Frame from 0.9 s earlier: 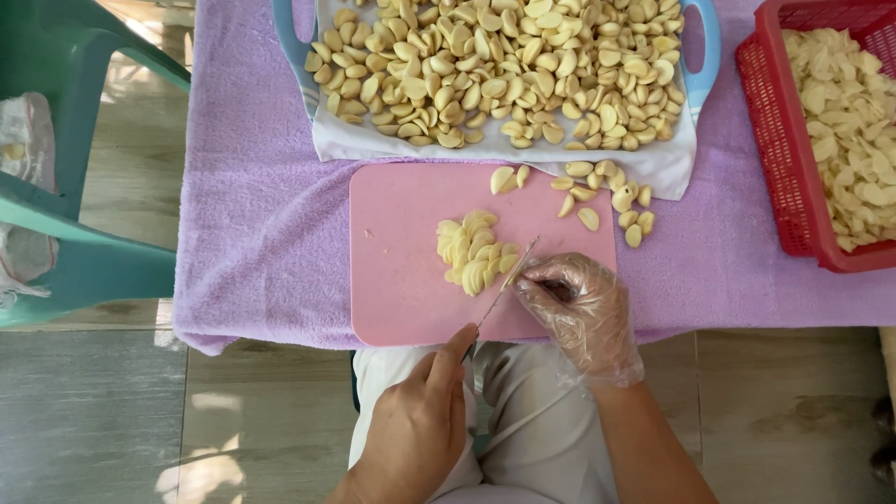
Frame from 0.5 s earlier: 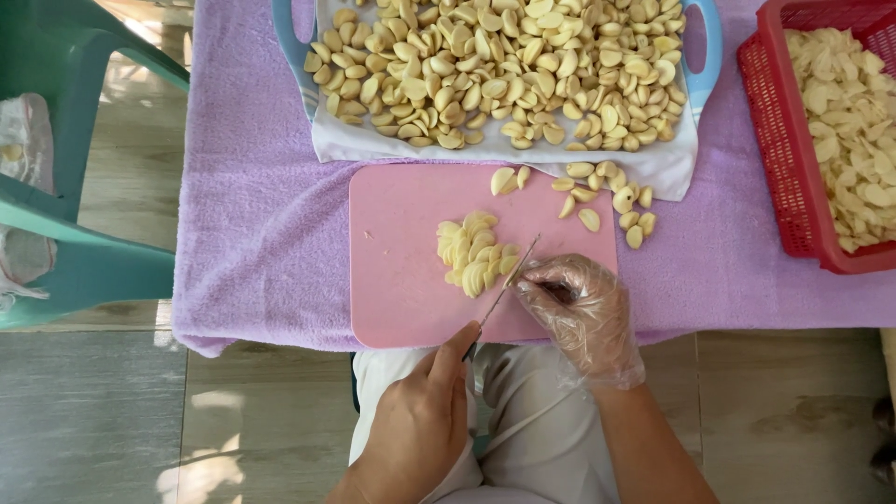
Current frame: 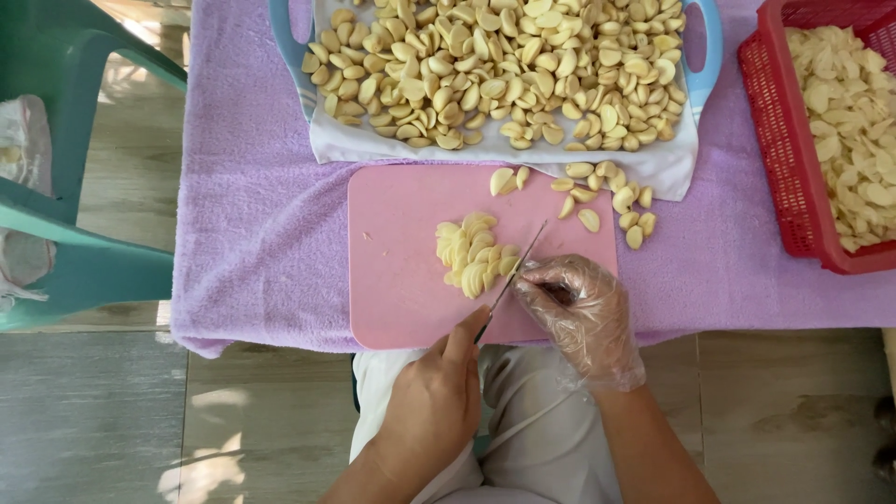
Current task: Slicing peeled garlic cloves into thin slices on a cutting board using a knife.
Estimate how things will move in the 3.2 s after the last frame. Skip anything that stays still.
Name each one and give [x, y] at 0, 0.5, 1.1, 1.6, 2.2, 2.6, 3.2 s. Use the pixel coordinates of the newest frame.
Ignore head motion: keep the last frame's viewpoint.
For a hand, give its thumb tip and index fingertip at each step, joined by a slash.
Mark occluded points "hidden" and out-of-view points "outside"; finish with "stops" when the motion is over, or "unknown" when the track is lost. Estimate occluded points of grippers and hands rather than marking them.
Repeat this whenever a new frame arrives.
black-handled knife: [501, 291] [502, 293] [506, 278] [504, 276] [481, 290] [480, 293] [484, 300]
partly sliced garlic clove: [514, 277] [507, 292] [507, 297] [508, 295] hidden hidden hidden
whole peeled garlic clove: [605, 168] [605, 168] [605, 168] [605, 168] [605, 171] [605, 174] [531, 273]
left hand: [468, 357]/[480, 315] [464, 375]/[474, 324] [464, 358]/[479, 317] [465, 360]/[480, 317] [447, 351]/[457, 311] [446, 353]/[456, 314] [453, 365]/[464, 321]
right hand: [520, 285]/[525, 278] [508, 293]/[519, 283] [511, 292]/[522, 287] [516, 292]/[527, 288] [634, 120]/[627, 119] [613, 174]/[621, 173] [533, 285]/[533, 269]

